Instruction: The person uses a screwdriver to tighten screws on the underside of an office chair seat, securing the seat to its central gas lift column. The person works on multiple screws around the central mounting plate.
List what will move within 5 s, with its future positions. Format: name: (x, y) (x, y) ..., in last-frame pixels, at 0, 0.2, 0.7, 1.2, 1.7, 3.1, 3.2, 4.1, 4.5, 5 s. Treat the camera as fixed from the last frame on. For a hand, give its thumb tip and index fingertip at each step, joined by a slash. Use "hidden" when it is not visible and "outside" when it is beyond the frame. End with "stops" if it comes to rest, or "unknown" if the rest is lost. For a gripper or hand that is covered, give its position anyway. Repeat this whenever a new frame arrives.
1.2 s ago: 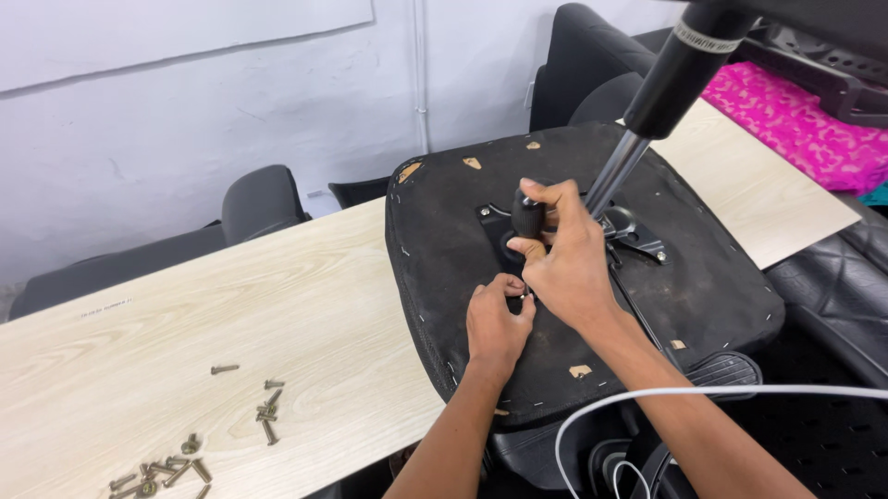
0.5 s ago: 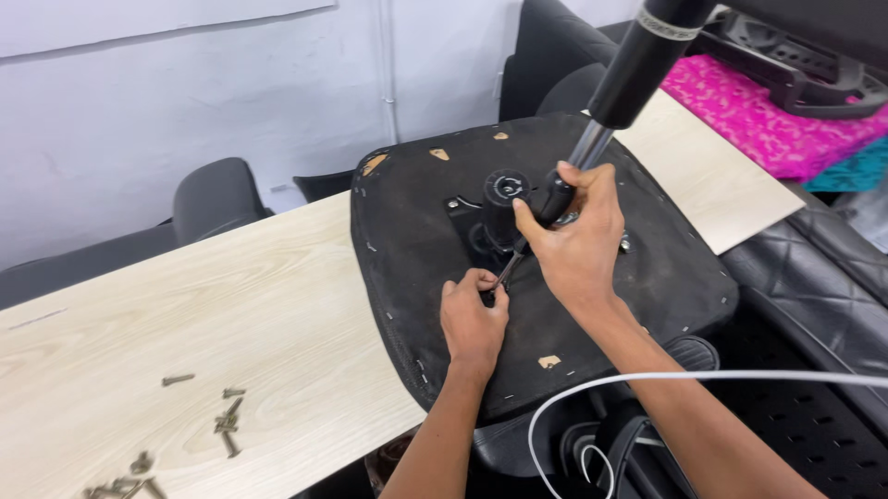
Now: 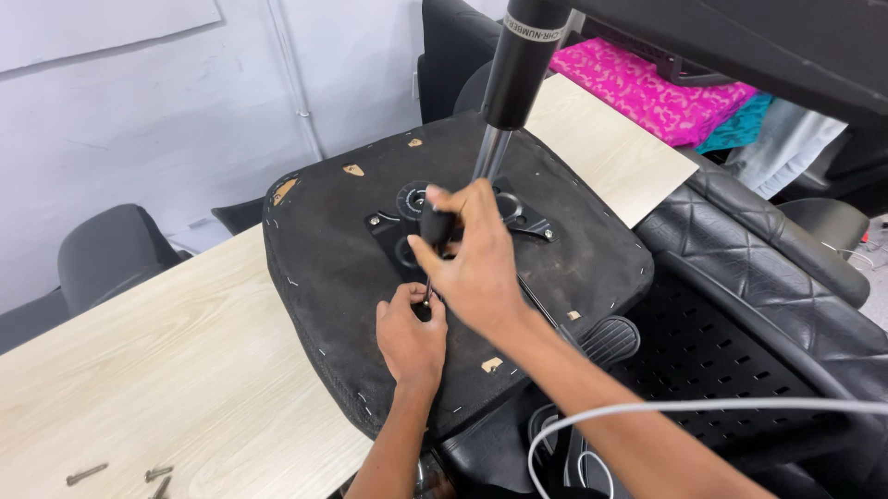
black-handled screwdriver: (434, 233) (425, 233) (411, 234) (400, 231) (419, 214) (430, 232) (426, 228) (454, 214) (468, 218) (428, 233)
left hand: (434, 298)/(425, 293) (437, 303)/(425, 293) (437, 298)/(422, 290) (437, 300)/(423, 297) (431, 296)/(421, 292) (430, 296)/(424, 293) (431, 295)/(424, 290) (426, 310)/(412, 285) (426, 318)/(410, 283) (435, 303)/(413, 278)
right hand: (413, 241)/(443, 200) (405, 248)/(427, 200) (391, 246)/(406, 212) (381, 242)/(389, 201) (401, 229)/(412, 167) (409, 244)/(431, 195) (407, 244)/(424, 185) (426, 218)/(455, 170) (436, 209)/(471, 179) (402, 232)/(431, 200)

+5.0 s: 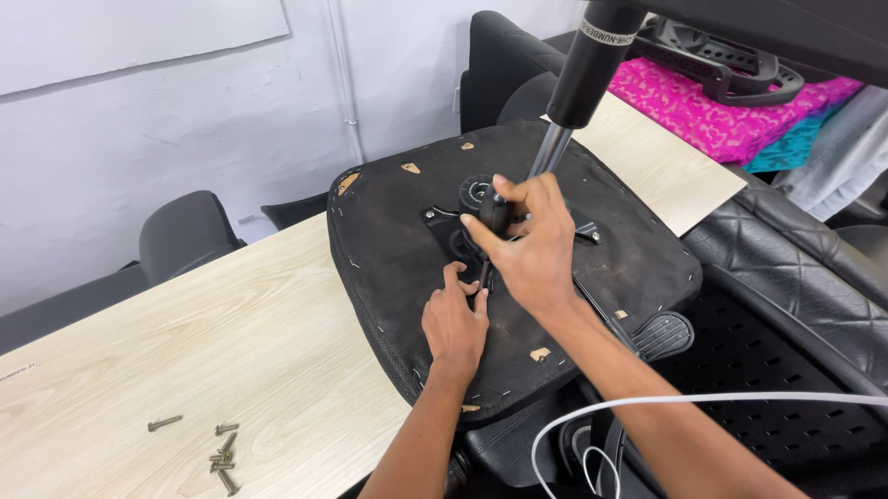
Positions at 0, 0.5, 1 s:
black-handled screwdriver: (493, 220) (515, 201) (487, 218)
right hand: (468, 219)/(498, 190) (486, 198)/(526, 165) (462, 222)/(489, 180)

